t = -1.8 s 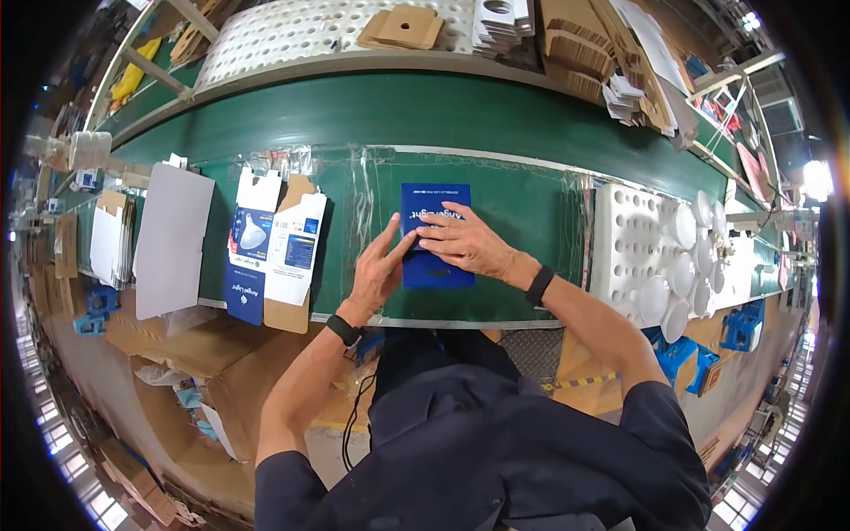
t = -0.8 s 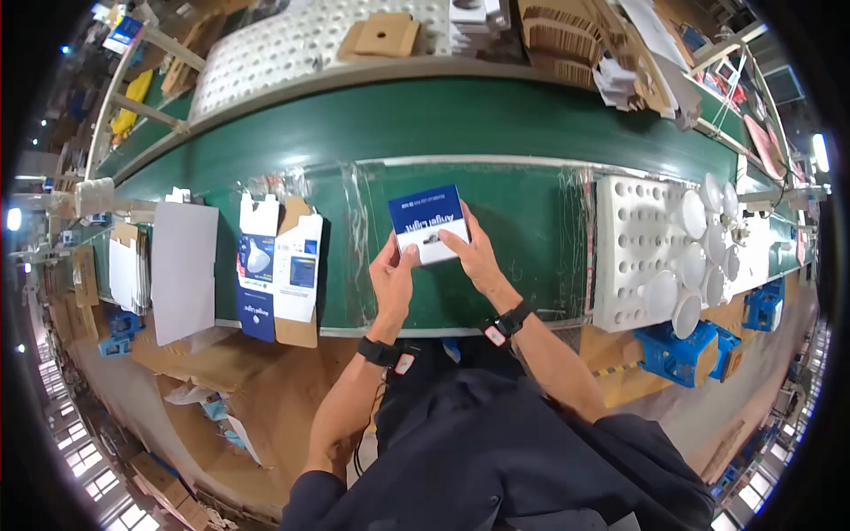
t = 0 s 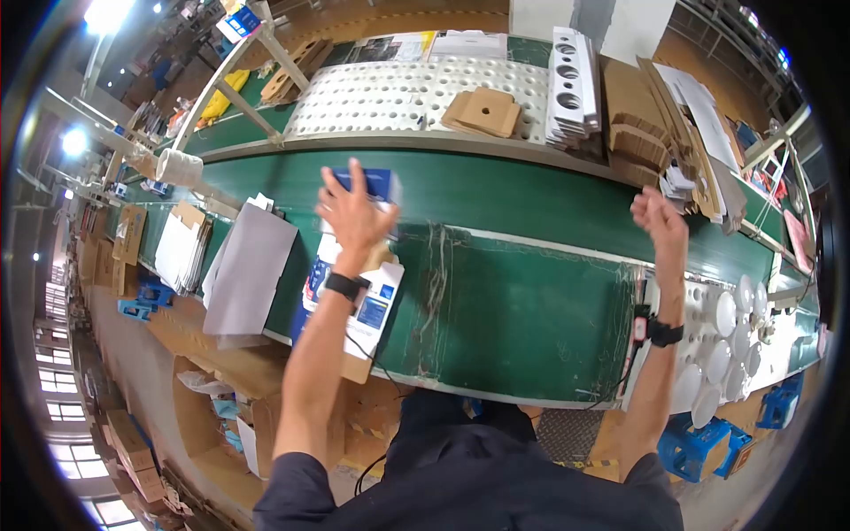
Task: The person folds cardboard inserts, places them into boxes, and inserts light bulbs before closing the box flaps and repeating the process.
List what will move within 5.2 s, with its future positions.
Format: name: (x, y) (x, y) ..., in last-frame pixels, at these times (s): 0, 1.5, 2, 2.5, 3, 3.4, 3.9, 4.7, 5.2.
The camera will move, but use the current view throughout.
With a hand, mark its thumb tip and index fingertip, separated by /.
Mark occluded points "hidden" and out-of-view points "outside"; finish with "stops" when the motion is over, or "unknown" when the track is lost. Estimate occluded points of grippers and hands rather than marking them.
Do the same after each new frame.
blue Angel Light bulb box: (361, 196) (249, 159) stops
white perforated foam tray: (359, 98) (362, 107) (360, 96) (370, 89) (436, 36) (407, 78) (376, 95) (374, 104) (370, 102)
left hand: (391, 207)/(355, 161) (308, 149)/(289, 127) (374, 124)/(367, 116) (377, 130)/(374, 129) (408, 118)/(403, 117) (430, 124)/(427, 125) (447, 129)/(435, 118) (453, 139)/(444, 137) (385, 130)/(381, 116)
right hand: (649, 199)/(638, 190) (412, 110)/(423, 90) (391, 80)/(394, 65) (406, 68)/(417, 71) (455, 26)/(460, 23) (450, 50)/(452, 53) (414, 58)/(419, 67) (412, 105)/(414, 98) (402, 126)/(409, 108)

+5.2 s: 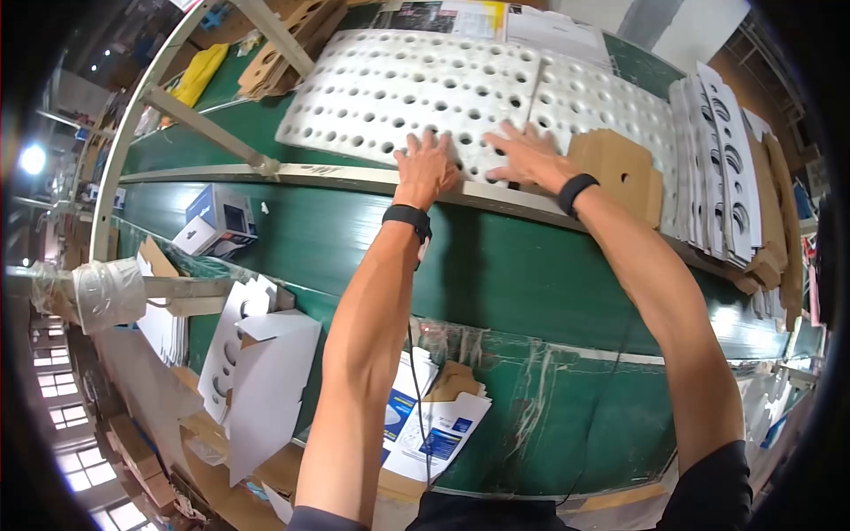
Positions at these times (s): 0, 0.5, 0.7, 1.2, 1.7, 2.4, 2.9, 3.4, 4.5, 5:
white perforated foam tray: (412, 100) (415, 114) (430, 112) stops
white light bulb: hidden hidden hidden hidden (729, 503) (726, 491) (698, 494) (693, 498) (658, 476) (675, 449)
brown cardboard insert with hole: (620, 177) (620, 177) (620, 177) (620, 177) (620, 177) (620, 177) (626, 161) (615, 165) (628, 180) (679, 204)
left hand: (456, 167)/(447, 139) (461, 162)/(449, 142) (446, 210)/(430, 184) (416, 417)/(360, 388) (413, 382)/(368, 347) (644, 266)/(627, 211) (633, 186)/(618, 174) (616, 173)/(600, 159) (653, 220)/(630, 185) (677, 223)/(663, 219)
right hand: (489, 169)/(496, 133) (572, 156)/(576, 130) (640, 169)/(644, 150) (453, 434)/(466, 401) (631, 461)/(655, 442) (711, 484)/(736, 477) (680, 496)/(698, 475) (686, 499)/(695, 473) (675, 478)/(673, 458) (694, 450)/(687, 433)

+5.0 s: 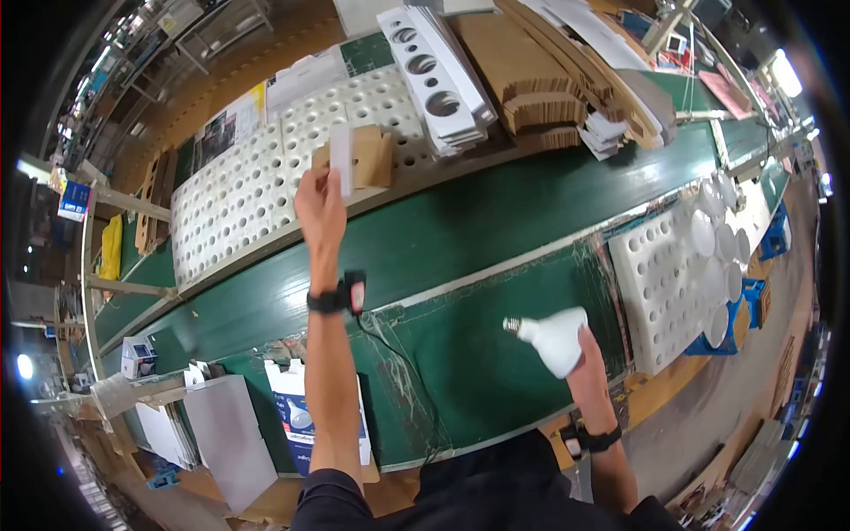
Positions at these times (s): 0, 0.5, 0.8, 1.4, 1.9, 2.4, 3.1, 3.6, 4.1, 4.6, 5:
white light bulb: (555, 339) (567, 360) (584, 363) (587, 361) hidden hidden (529, 319) (529, 319) (529, 319) (505, 327) (482, 356)
brown cardboard insert with hole: (339, 159) (506, 363) (550, 379) (579, 377) (559, 333) (534, 344) (536, 344) (536, 344) (536, 344) (547, 333) (509, 385)
blue Angel Light bulb box: (305, 414) (305, 414) (305, 414) (305, 414) (305, 414) (305, 414) (318, 421) (342, 430) (433, 464) (446, 438) (475, 431)
left hand: (337, 175)/(335, 179) (500, 419)/(506, 382) (555, 418)/(546, 404) (575, 449)/(585, 435) (574, 369)/(574, 352) (539, 355)/(547, 333) (326, 409)/(282, 407) (338, 409)/(286, 386) (451, 482)/(399, 443) (480, 446)/(424, 426) (510, 441)/(464, 419)
right hand: (581, 328)/(565, 315) (613, 348)/(576, 335) (632, 367)/(603, 339) (643, 370)/(610, 341) (598, 347)/(577, 327) (573, 373)/(568, 357) (357, 416)/(333, 389) (362, 425)/(366, 421) (472, 458)/(462, 452) (554, 335)/(548, 324) (518, 385)/(506, 376)

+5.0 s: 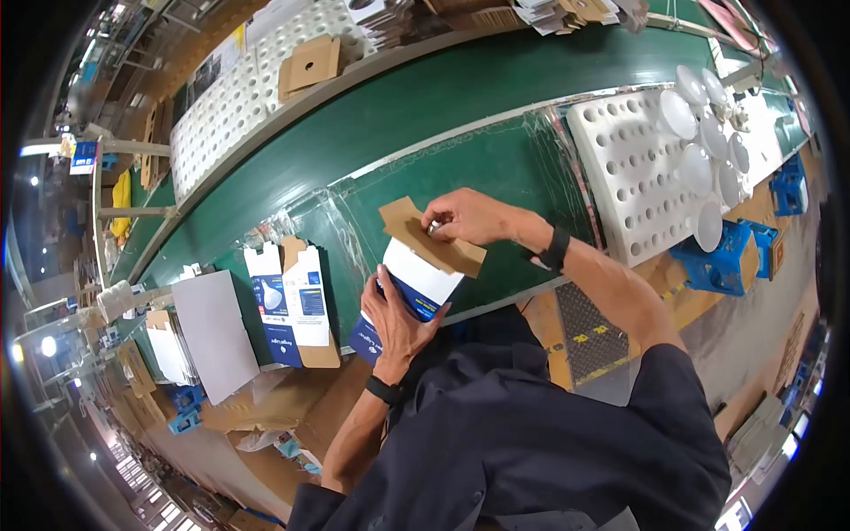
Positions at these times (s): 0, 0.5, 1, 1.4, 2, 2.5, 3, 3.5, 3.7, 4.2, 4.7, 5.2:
brown cardboard insert with hole: (432, 236) (446, 248) hidden hidden hidden hidden hidden hidden hidden hidden hidden hidden
blue Angel Light bulb box: (409, 295) (415, 285) (425, 264) (422, 254) (461, 235) (444, 273) (414, 276) (429, 239) (428, 255) (427, 278) (423, 288) (426, 300)
left hand: (445, 309)/(383, 268) (451, 296)/(387, 258) (460, 263)/(394, 237) (464, 245)/(395, 227) (443, 176)/(442, 185) (426, 222)/(421, 207) (390, 236)/(401, 233) (391, 225)/(394, 211) (394, 237)/(389, 215) (406, 256)/(414, 248) (406, 267)/(410, 259) (409, 285)/(412, 270)
right hand: (439, 235)/(428, 226) (455, 242)/(438, 243) (440, 253)/(432, 245) (436, 246)/(429, 237) (483, 164)/(482, 150) (475, 234)/(498, 218) (441, 235)/(446, 223) (453, 180)/(450, 181) (442, 189)/(441, 188) (445, 212)/(442, 222) (432, 236)/(431, 231) (436, 253)/(428, 251)

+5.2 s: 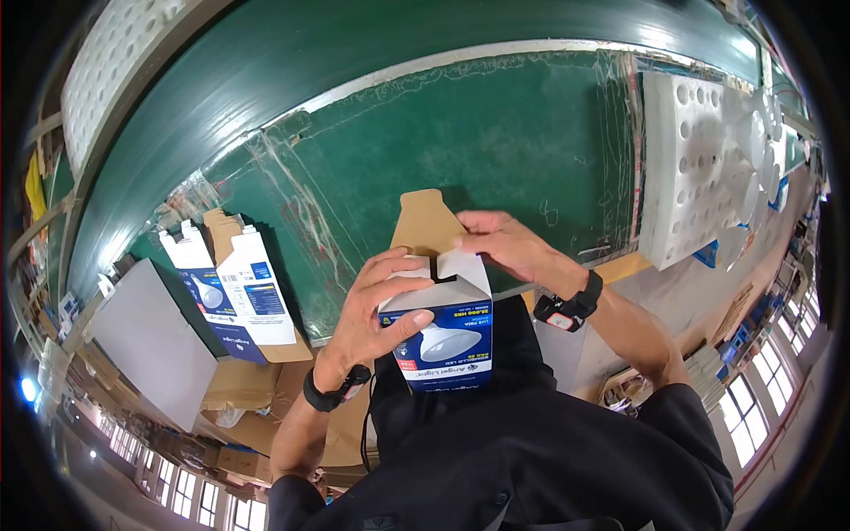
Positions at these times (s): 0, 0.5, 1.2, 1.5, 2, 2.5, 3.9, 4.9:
white light bulb: hidden hidden hidden hidden (452, 302) (422, 260) (477, 291) (415, 334)
blue Angel Light bulb box: (442, 319) (442, 319) (449, 308) (461, 289) (447, 303) (443, 287) (462, 340) (436, 379)
left hand: (429, 321)/(428, 289) (435, 328)/(407, 272) (423, 303)/(400, 248) (430, 322)/(397, 253) (361, 272)/(411, 264) (397, 301)/(386, 303) (474, 321)/(470, 314) (168, 157)/(158, 146)
right hand: (455, 248)/(436, 234) (437, 282)/(415, 248) (441, 281)/(411, 234) (484, 201)/(469, 202) (510, 348)/(522, 268) (437, 280)/(434, 262) (475, 345)/(549, 331) (436, 383)/(436, 401)

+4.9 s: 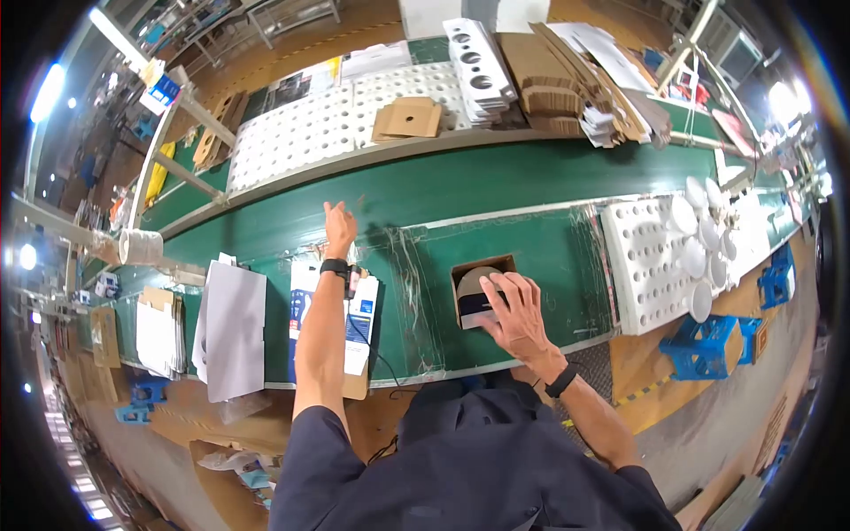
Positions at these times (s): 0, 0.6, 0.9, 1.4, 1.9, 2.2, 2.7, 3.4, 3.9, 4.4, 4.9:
white light bulb: (475, 284) hidden hidden hidden (510, 306) (510, 306) (510, 306) hidden hidden hidden hidden
blue Angel Light bulb box: (485, 292) (475, 286) (503, 304) (508, 320) (506, 318) (522, 307) (519, 296) (513, 306) (518, 316) (511, 312) (507, 313)
small white paper scrap: (332, 204) (391, 197) stops
left hand: (355, 209)/(349, 202) (499, 340)/(488, 296) (481, 345)/(479, 289) (490, 350)/(485, 301) (492, 360)/(493, 318) (510, 350)/(512, 323) (517, 339)/(518, 328) (497, 336)/(521, 311) (493, 342)/(509, 318) (491, 347)/(515, 316) (481, 346)/(495, 311)
right hand: (481, 325)/(486, 282) (496, 322)/(481, 286) (488, 312)/(490, 304) (495, 320)/(495, 318) (504, 343)/(511, 325) (514, 347)/(518, 345) (509, 332)/(512, 327) (531, 282)/(524, 268) (532, 336)/(515, 298) (522, 328)/(505, 299) (526, 343)/(509, 328)

